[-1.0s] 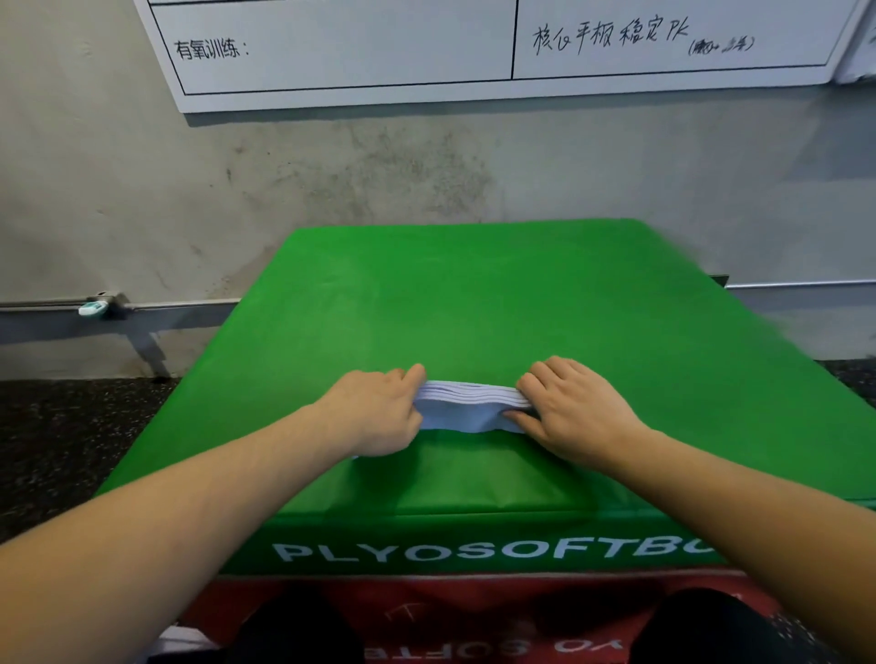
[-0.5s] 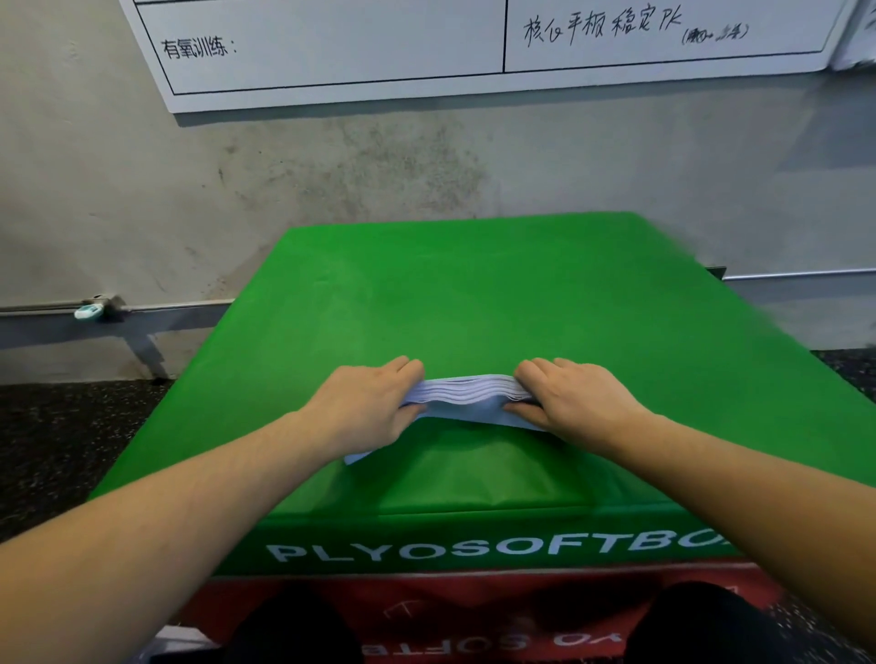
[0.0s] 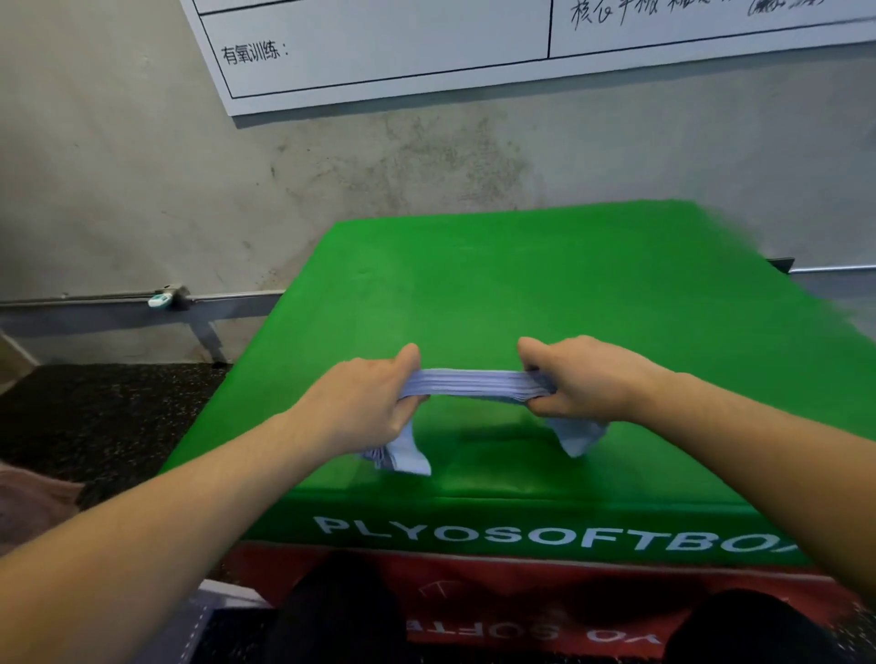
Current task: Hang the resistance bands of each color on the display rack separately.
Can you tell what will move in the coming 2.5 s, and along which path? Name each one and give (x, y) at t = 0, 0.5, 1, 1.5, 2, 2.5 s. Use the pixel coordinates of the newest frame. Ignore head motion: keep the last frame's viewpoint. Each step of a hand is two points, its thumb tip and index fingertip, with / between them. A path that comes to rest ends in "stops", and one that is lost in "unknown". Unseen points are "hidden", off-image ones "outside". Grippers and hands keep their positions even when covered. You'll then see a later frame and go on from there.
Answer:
stack of light blue resistance bands: (472, 385) (144, 477) outside outside outside outside
left hand: (425, 388)/(407, 375) (63, 541)/(36, 523) outside outside outside outside
right hand: (524, 397)/(533, 368) (220, 454)/(212, 414) outside outside outside outside

